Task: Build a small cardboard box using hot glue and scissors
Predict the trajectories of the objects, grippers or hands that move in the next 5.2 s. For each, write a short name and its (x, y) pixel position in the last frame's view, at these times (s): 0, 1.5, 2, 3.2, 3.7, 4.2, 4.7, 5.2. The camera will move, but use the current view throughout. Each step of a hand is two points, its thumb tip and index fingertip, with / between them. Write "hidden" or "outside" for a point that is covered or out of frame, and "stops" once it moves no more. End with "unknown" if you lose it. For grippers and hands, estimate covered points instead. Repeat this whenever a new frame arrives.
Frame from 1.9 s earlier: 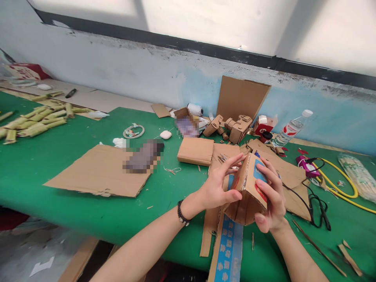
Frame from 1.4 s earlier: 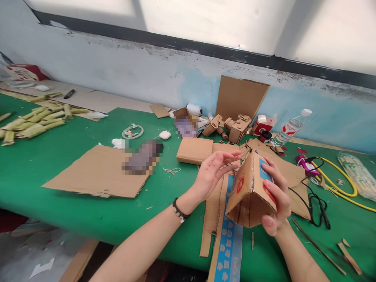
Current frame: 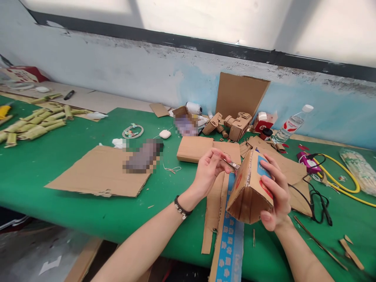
left hand: (222, 150)/(223, 158) (227, 155)/(224, 165) (230, 157)/(228, 163) (225, 156)/(220, 176) (226, 155)/(225, 166) (229, 153)/(221, 159) (234, 158)/(226, 160) (228, 158)/(223, 160)

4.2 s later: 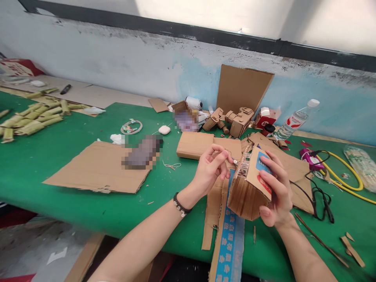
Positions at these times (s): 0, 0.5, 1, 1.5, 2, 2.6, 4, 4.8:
left hand: (231, 150)/(223, 156) (235, 155)/(227, 156) (230, 154)/(224, 157) (230, 158)/(225, 158) (229, 154)/(227, 156) (235, 155)/(236, 155) (233, 187)/(240, 151) (243, 200)/(247, 157)

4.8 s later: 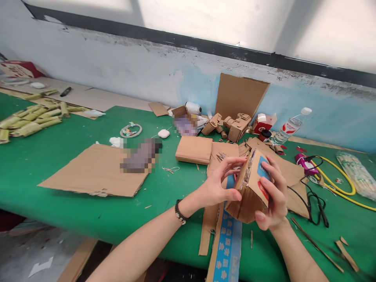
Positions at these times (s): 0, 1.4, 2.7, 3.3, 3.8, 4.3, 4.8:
folded cardboard box with blue and red print: (248, 186) (246, 186) (242, 181) (244, 184) (242, 177) stops
left hand: (240, 203)/(244, 161) (236, 204)/(243, 165) (242, 210)/(242, 154) (241, 217)/(243, 160) (244, 221)/(235, 151) (247, 212)/(240, 155) (246, 213)/(244, 157)
right hand: (258, 208)/(261, 180) (254, 208)/(252, 182) (253, 208)/(250, 176) (255, 209)/(247, 182) (250, 202)/(251, 177) (247, 190)/(249, 176) (249, 209)/(250, 165)

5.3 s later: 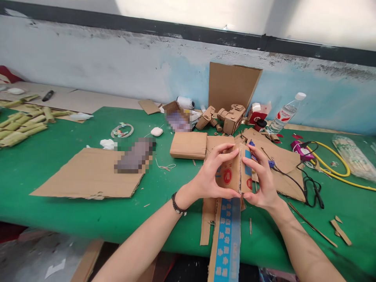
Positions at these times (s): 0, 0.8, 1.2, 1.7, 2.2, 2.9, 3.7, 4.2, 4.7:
folded cardboard box with blue and red print: (236, 170) (242, 163) (246, 162) (246, 161) (246, 161) (241, 168) (240, 170) (238, 173) (234, 174)
left hand: (239, 206)/(238, 151) (240, 188)/(240, 164) (239, 179)/(246, 165) (238, 179)/(249, 166) (240, 180)/(250, 167) (239, 194)/(246, 153) (238, 198)/(246, 153) (237, 207)/(243, 150) (229, 168)/(233, 146)
right hand: (241, 197)/(242, 159) (239, 183)/(247, 156) (237, 178)/(251, 157) (241, 179)/(251, 158) (242, 180)/(253, 159) (241, 197)/(249, 165) (241, 199)/(247, 163) (240, 203)/(245, 166) (237, 204)/(241, 165)

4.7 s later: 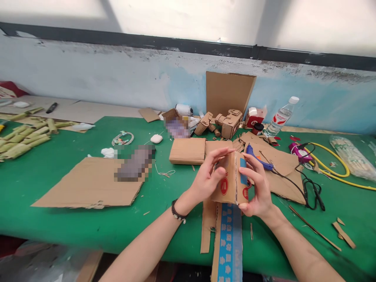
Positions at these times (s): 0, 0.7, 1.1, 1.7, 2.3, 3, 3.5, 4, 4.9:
folded cardboard box with blue and red print: (231, 179) (226, 193) (225, 195) (222, 192) (224, 189) (223, 187) (229, 179) (230, 180) (234, 170)
left hand: (226, 173)/(230, 151) (226, 164)/(222, 171) (226, 165)/(219, 173) (225, 164)/(218, 171) (224, 167)/(220, 169) (224, 170)/(220, 168) (228, 171)/(230, 152) (227, 173)/(229, 155) (237, 201)/(237, 159)
right hand: (235, 209)/(238, 169) (224, 230)/(229, 189) (222, 232)/(226, 191) (219, 227)/(224, 187) (221, 220)/(227, 181) (219, 215)/(226, 181) (226, 206)/(234, 171) (222, 203)/(232, 172) (242, 192)/(243, 161)

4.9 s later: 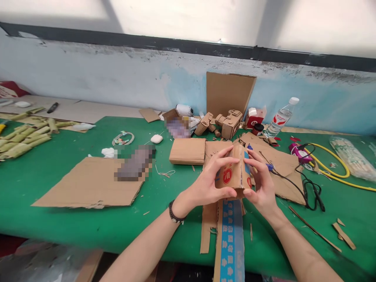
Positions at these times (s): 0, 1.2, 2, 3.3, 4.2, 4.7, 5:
folded cardboard box with blue and red print: (234, 170) (226, 164) (226, 162) (228, 166) (228, 165) stops
blue hot glue gun: (257, 161) (257, 160) (290, 152) (277, 167) (277, 168) stops
left hand: (237, 201)/(237, 159) (231, 183)/(228, 154) (237, 189)/(219, 146) (240, 197)/(233, 158) (240, 197)/(232, 158) (239, 196)/(230, 156) (238, 195)/(227, 155)
right hand: (242, 192)/(243, 161) (249, 166)/(245, 151) (274, 156)/(271, 153) (272, 172)/(263, 181) (269, 172)/(263, 186) (268, 172)/(264, 188) (267, 173)/(264, 189)

